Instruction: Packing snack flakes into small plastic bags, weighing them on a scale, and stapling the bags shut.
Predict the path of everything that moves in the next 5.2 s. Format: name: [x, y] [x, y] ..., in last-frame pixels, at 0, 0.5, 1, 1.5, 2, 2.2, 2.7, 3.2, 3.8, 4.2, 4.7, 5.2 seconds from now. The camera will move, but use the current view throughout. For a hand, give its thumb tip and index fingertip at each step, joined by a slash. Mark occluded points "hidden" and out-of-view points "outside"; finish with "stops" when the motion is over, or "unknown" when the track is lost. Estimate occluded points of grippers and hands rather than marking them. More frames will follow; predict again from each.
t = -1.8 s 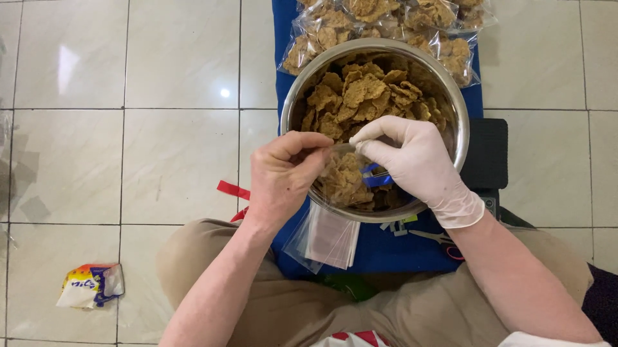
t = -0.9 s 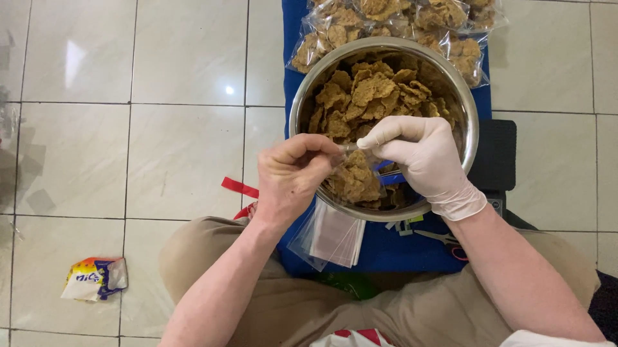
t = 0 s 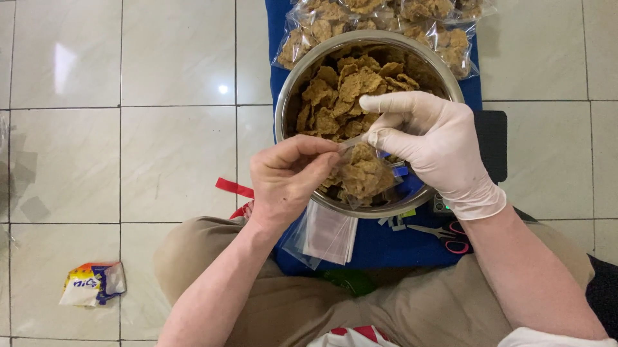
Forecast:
small clear plastic snack bag: [363, 173] [353, 176] [330, 162] [321, 160] [329, 174] [332, 175] [335, 178] [338, 181] [339, 181] [340, 172] [342, 170] [348, 174]
blue stapler: [406, 177] [406, 177] [406, 177] [359, 173] [392, 104] [386, 102] [373, 117] [371, 117] [375, 117] [384, 110] [386, 112] [374, 114]
left hand: [334, 158]/[339, 149] [343, 159]/[345, 148] [316, 142]/[322, 135] [309, 137]/[316, 132] [322, 149]/[328, 147] [327, 152]/[332, 150] [331, 157]/[337, 155] [336, 159]/[341, 157] [338, 158]/[343, 154] [330, 147]/[329, 142] [328, 144]/[333, 135] [336, 149]/[341, 140]
right hand: [370, 139]/[368, 105] [367, 150]/[357, 110] [373, 138]/[359, 115] [377, 166]/[376, 156] [404, 110]/[378, 93] [388, 114]/[371, 90] [363, 145]/[366, 105] [357, 145]/[364, 110] [359, 144]/[366, 113] [367, 132]/[376, 104] [367, 132]/[378, 104] [356, 133]/[366, 106]

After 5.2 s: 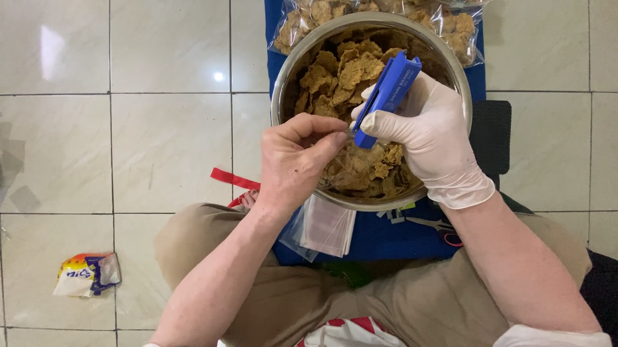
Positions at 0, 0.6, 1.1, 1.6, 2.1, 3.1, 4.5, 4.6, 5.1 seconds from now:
small clear plastic snack bag: [351, 164] [353, 166] [356, 169] [354, 169] [350, 168] [329, 141] [475, 3] stops
blue stapler: [387, 99] [384, 99] [385, 100] [382, 101] [384, 99] [379, 154] [371, 124] stops
left hand: [340, 138]/[345, 129] [344, 143]/[349, 129] [361, 156]/[351, 113] [361, 158]/[352, 119] [358, 159]/[352, 113] [314, 114]/[311, 109] [289, 111]/[287, 89] [283, 112]/[279, 89] [244, 112]/[247, 105]
right hand: [362, 121]/[372, 92] [360, 124]/[370, 95] [360, 126]/[369, 99] [359, 129]/[367, 97] [367, 122]/[371, 82] [377, 126]/[380, 125] outside outside [414, 86]/[402, 55]

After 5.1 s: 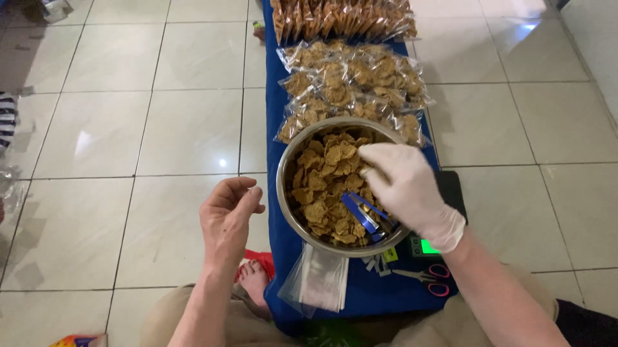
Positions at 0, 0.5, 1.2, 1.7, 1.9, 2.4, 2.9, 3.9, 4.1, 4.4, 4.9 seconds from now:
small clear plastic snack bag: hidden [292, 275] [283, 279] [302, 220] [310, 215] [327, 213] [339, 212] [316, 201] [316, 199] [315, 195] [319, 205]
left hand: [255, 188]/[257, 184] [290, 246]/[275, 245] [285, 259]/[287, 252] [287, 220]/[285, 211] [298, 222]/[297, 206] [304, 218]/[308, 210] [311, 221]/[314, 219] [331, 211]/[332, 211] [335, 212]/[334, 214] [330, 208]/[329, 213] [314, 200]/[313, 206]
right hand: [369, 167]/[357, 149] [325, 241]/[330, 210] [324, 243]/[328, 217] [325, 244]/[315, 215] [331, 226]/[319, 215] [349, 211]/[338, 201] [359, 202]/[354, 185] [329, 227]/[330, 199] [331, 220]/[331, 204] [337, 213]/[332, 202] [344, 210]/[333, 199]

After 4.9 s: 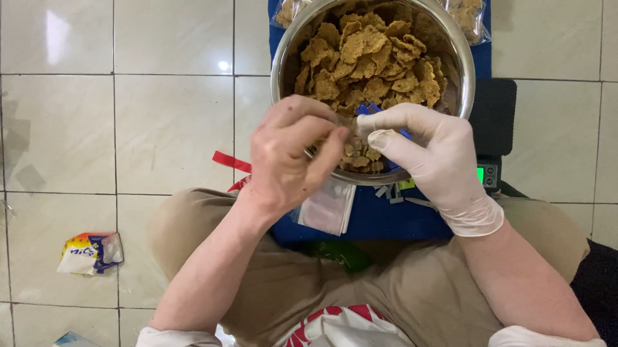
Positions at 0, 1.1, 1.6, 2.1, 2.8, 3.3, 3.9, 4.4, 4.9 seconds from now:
small clear plastic snack bag: [346, 137] [301, 124] [334, 134] [337, 132] [343, 138] [336, 121] [347, 131] [350, 138] [293, 85]
golden snack flake: hidden [351, 100] [348, 98] [339, 105] [341, 108] [345, 112] [346, 116] [333, 128] [269, 73]
left hand: [340, 129]/[338, 137] [306, 104]/[301, 120] [330, 115]/[326, 119] [324, 113]/[326, 112] [335, 121]/[331, 127] [333, 111]/[331, 114] [349, 125]/[344, 122] [333, 146]/[339, 131] [272, 87]/[272, 78]
right hand: [379, 143]/[365, 125] [365, 96]/[357, 84] [369, 97]/[360, 80] [361, 110]/[349, 96] [362, 113]/[350, 103] [362, 118]/[361, 116] [354, 119]/[347, 107] [356, 121]/[346, 106] [334, 147]/[335, 142]

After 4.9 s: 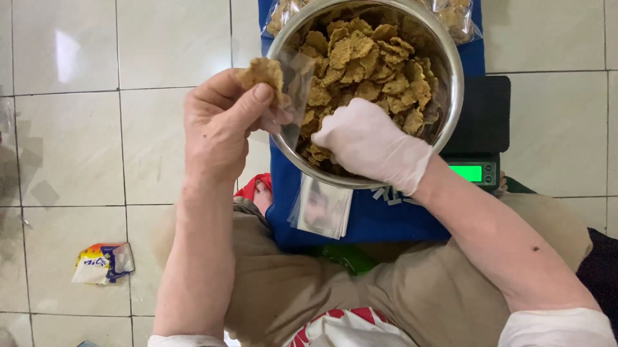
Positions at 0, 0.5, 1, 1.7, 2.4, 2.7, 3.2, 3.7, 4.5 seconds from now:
small clear plastic snack bag: [285, 90] [294, 92] [328, 112] [342, 127] [337, 131] [330, 131] [308, 86] [296, 84] [301, 85]
golden snack flake: [263, 79] [273, 83] [318, 116] hidden hidden hidden hidden hidden hidden
golden snack flake: hidden [346, 127] [389, 67] [357, 121] [342, 120] [329, 127] [306, 93] [289, 92] [296, 97]
left hand: [266, 92]/[266, 83] [274, 97]/[275, 87] [320, 134]/[322, 111] [336, 144]/[341, 126] [333, 154]/[344, 121] [334, 153]/[341, 115] [306, 118]/[302, 79] [297, 118]/[291, 81] [303, 122]/[299, 86]
right hand: [330, 149]/[332, 144] [361, 126]/[339, 116] [406, 70]/[404, 29] [382, 110]/[365, 91] [363, 109]/[360, 92] [352, 122]/[339, 107] [360, 105]/[350, 89] [338, 140]/[345, 141] [368, 118]/[367, 118]

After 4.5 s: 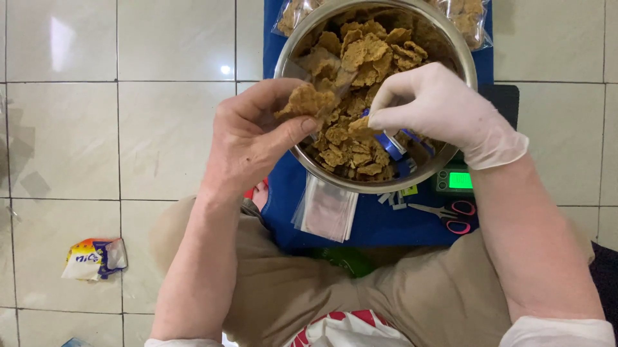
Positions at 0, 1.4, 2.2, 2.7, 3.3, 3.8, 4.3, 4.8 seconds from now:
small clear plastic snack bag: [315, 89] [338, 138] [343, 121] [356, 138] [528, 95] [475, 126] [469, 128] [469, 128]
golden snack flake: [363, 126] [350, 125] [338, 121] hidden hidden hidden hidden hidden
left hand: [314, 127]/[313, 89] [348, 157]/[352, 125] [349, 150]/[355, 122] [347, 135]/[361, 115] [321, 116]/[324, 95] [324, 123]/[327, 100] [320, 122]/[322, 101] [319, 122]/[321, 101]
right hand: [377, 123]/[376, 123] [372, 124]/[368, 123] [363, 133]/[353, 107] [385, 125]/[379, 114] [574, 83]/[579, 69] [523, 118]/[513, 103] [545, 116]/[530, 108] [545, 116]/[536, 109]

